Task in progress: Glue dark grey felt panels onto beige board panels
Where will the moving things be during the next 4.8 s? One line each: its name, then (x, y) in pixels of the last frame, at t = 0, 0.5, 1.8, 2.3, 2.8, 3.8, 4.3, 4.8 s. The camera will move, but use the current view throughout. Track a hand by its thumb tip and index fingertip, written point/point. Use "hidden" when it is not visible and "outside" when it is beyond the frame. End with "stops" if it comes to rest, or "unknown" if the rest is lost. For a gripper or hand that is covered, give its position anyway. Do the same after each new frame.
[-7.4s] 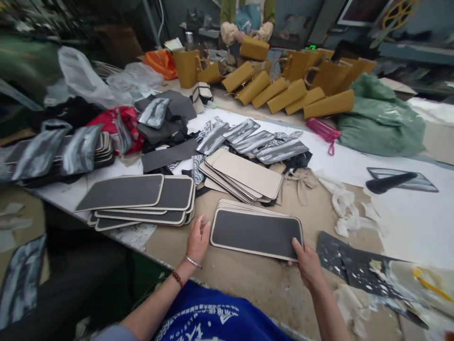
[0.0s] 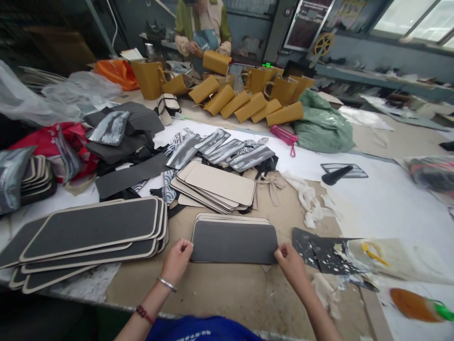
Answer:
left hand: (193, 244)/(191, 251) (193, 244)/(193, 250) (194, 245)/(193, 250) (194, 244)/(192, 251) (192, 245)/(192, 250) (199, 242)/(193, 248) (213, 194)/(213, 191) (229, 239)/(230, 221)
right hand: (279, 250)/(280, 255) (275, 246)/(275, 249) (275, 247)/(274, 249) (275, 247)/(274, 249) (273, 246)/(274, 250) (268, 230)/(270, 226) unknown

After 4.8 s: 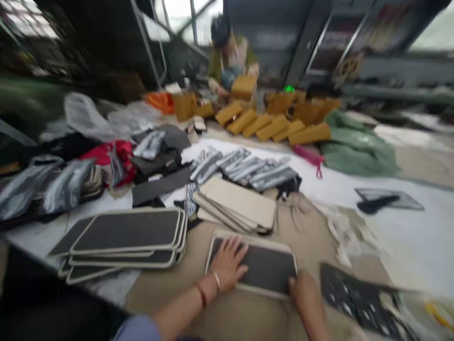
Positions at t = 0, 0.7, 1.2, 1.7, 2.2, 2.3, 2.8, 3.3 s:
dark grey felt panel: (254, 266) (255, 270) (255, 270) (255, 270) (253, 269) (253, 270) (252, 270) (256, 280)
beige board panel: (254, 266) (254, 266) (254, 266) (254, 266) (253, 269) (253, 270) (252, 270) (256, 280)
left hand: (246, 269)/(248, 247) (240, 273)/(244, 250) (242, 276)/(245, 251) (214, 258)/(214, 242) (213, 266)/(213, 253) (216, 262)/(214, 260) (217, 261)/(212, 267) (221, 270)/(219, 274)
right hand: (290, 261)/(294, 258) (237, 265)/(245, 246) (270, 272)/(274, 251) (289, 277)/(297, 266) (291, 280)/(294, 275) (292, 280)/(295, 275) (283, 302)/(279, 308) (245, 291)/(236, 309)

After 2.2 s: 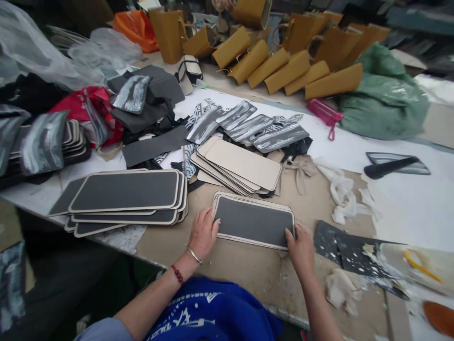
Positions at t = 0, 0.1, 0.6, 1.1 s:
dark grey felt panel: (254, 222) (254, 222) (254, 223) (258, 231)
beige board panel: (254, 222) (254, 222) (254, 223) (258, 231)
left hand: (217, 220)/(217, 209) (219, 217)/(218, 215) (220, 216)/(216, 221) (225, 223)/(222, 225)
right hand: (288, 230)/(291, 225) (289, 230)/(291, 225) (281, 247)/(276, 250) (247, 240)/(239, 251)

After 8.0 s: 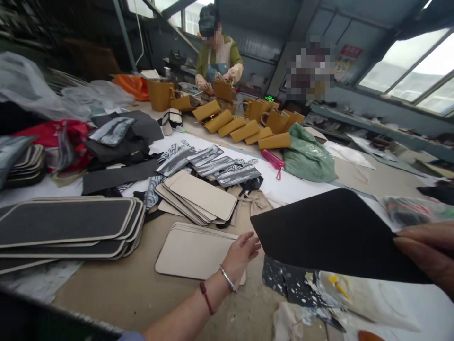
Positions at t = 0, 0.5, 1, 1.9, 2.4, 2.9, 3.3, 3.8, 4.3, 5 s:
dark grey felt panel: hidden (298, 239) (248, 258) (202, 255) (206, 258) stops
left hand: (257, 236)/(254, 233) (214, 236)/(220, 239) (189, 238)/(188, 245) (166, 246)/(161, 254) (165, 250)/(161, 256) (165, 251)/(161, 257) (165, 251)/(161, 257) (164, 251)/(161, 256) (164, 251)/(160, 257) (175, 253)/(178, 245)

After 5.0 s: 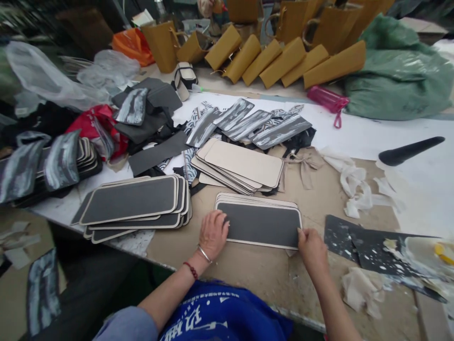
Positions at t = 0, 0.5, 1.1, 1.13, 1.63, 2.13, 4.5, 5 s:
dark grey felt panel: (259, 224) (259, 226) (257, 222) (257, 222) (257, 222) (256, 224) (135, 202) (135, 202)
beige board panel: (259, 224) (259, 224) (259, 224) (259, 224) (259, 224) (256, 224) (135, 202) (135, 202)
dark grey felt panel: (282, 132) (282, 132) (282, 132) (282, 132) (282, 132) (282, 132) (283, 131) (288, 158)
left hand: (228, 224)/(228, 216) (259, 235)/(259, 214) (243, 229)/(249, 211) (243, 229)/(249, 211) (246, 228)/(250, 210) (251, 230)/(251, 210) (226, 234)/(228, 223) (246, 220)/(248, 212)
right hand: (300, 231)/(301, 236) (299, 231)/(301, 237) (243, 225)/(249, 206) (242, 226)/(248, 206) (281, 218)/(293, 200) (303, 229)/(301, 227) (280, 145)/(281, 145) unknown

